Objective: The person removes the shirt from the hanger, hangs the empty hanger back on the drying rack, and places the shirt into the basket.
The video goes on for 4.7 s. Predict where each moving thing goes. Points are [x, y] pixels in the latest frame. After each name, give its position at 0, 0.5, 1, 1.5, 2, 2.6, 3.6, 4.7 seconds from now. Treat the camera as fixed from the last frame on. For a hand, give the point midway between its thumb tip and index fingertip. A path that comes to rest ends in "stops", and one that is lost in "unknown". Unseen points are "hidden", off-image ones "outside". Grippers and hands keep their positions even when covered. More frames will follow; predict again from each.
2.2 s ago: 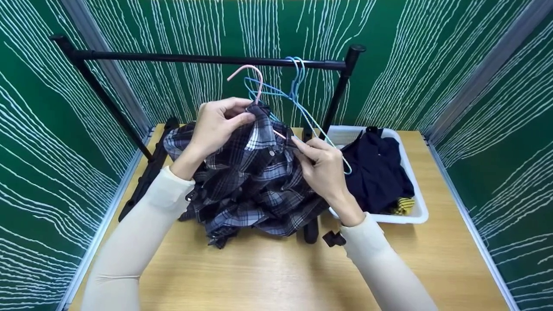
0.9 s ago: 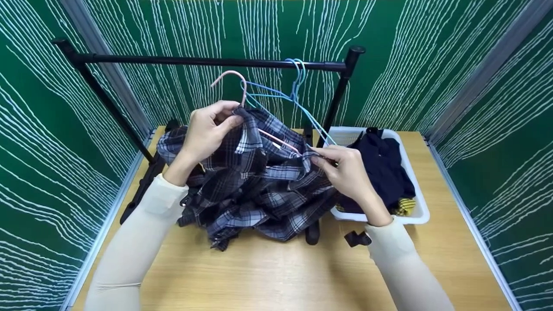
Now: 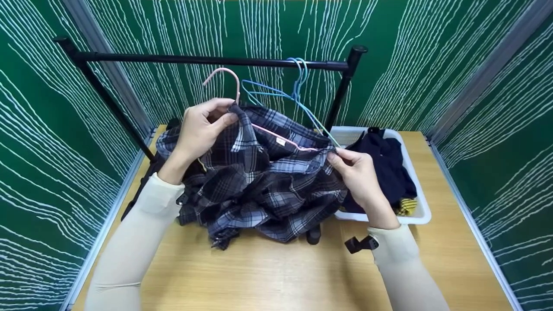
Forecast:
pink wire hanger: [237, 133] [231, 131] [229, 131] [233, 138] [227, 134] [222, 130] [225, 130] [239, 137]
left hand: [249, 109] [243, 109] [240, 109] [244, 115] [238, 111] [235, 108] [237, 107] [251, 114]
right hand: [336, 152] [337, 154] [334, 146] [334, 157] [335, 159] [331, 149] [329, 146] [293, 142]

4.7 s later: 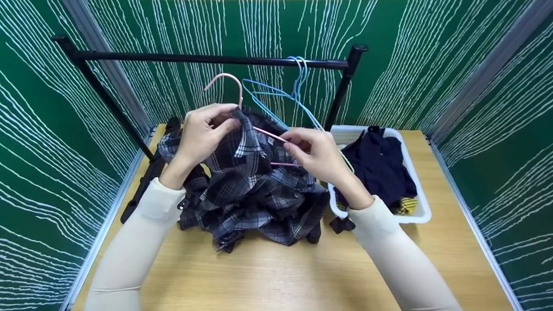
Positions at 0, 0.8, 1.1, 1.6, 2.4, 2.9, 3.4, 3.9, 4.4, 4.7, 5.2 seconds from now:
dark plaid shirt: [246, 181] [247, 182] [249, 182] [250, 184] [250, 188] [247, 193] stops
pink wire hanger: [239, 136] [258, 134] [270, 130] [288, 128] [309, 128] [316, 128] [315, 124] [313, 125] [309, 124] [301, 124] [292, 117]
left hand: [251, 113] [255, 117] [255, 117] [246, 120] [232, 127] [236, 148] [243, 167] [226, 121] [209, 53] [211, 55] [211, 58]
right hand: [294, 141] [311, 140] [322, 137] [339, 134] [363, 135] [369, 135] [366, 132] [363, 131] [357, 132] [350, 132] [341, 123]

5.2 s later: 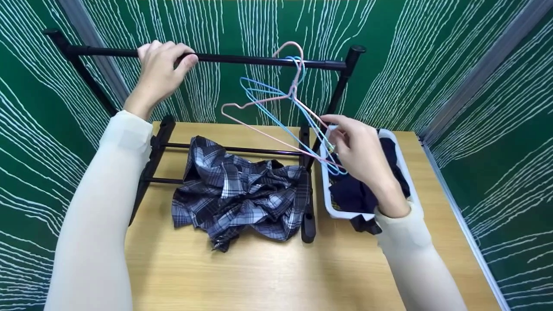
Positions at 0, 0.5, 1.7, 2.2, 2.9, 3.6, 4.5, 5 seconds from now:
pink wire hanger: [289, 117] [271, 109] [278, 113] [286, 114] [284, 114] [287, 117] stops
left hand: [208, 56] [208, 56] [209, 56] [209, 55] [208, 55] [195, 59] [224, 182] [233, 195]
right hand: [339, 123] [311, 117] [312, 129] [321, 130] [322, 139] [302, 187] [293, 203] [283, 202]

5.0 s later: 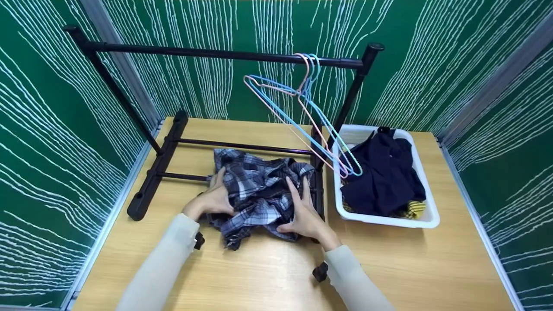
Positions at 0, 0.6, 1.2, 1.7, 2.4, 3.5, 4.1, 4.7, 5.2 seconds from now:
dark plaid shirt: [259, 195] [265, 200] [265, 204] [268, 205] [306, 206] [404, 167] [389, 169] [382, 170] [378, 169]
left hand: [244, 192] [273, 206] [276, 200] [277, 194] [311, 191] [410, 164] [398, 165] [392, 181] [391, 185]
right hand: [293, 201] [289, 201] [294, 202] [300, 201] [340, 199] [439, 155] [419, 148] [397, 156] [392, 162]

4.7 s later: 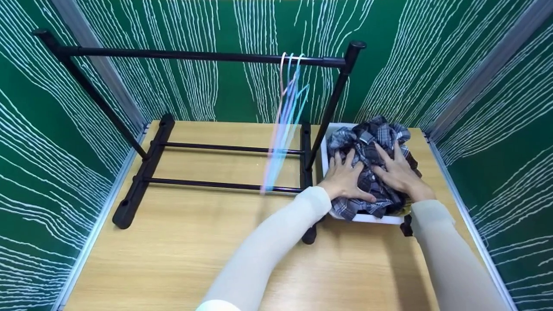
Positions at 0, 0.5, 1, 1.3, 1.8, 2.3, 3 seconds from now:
left hand: [381, 178] [380, 182] [379, 182] [377, 180] [367, 183] [376, 185] [373, 184]
right hand: [385, 153] [381, 159] [378, 160] [385, 154] [399, 172] [379, 166] [380, 169]

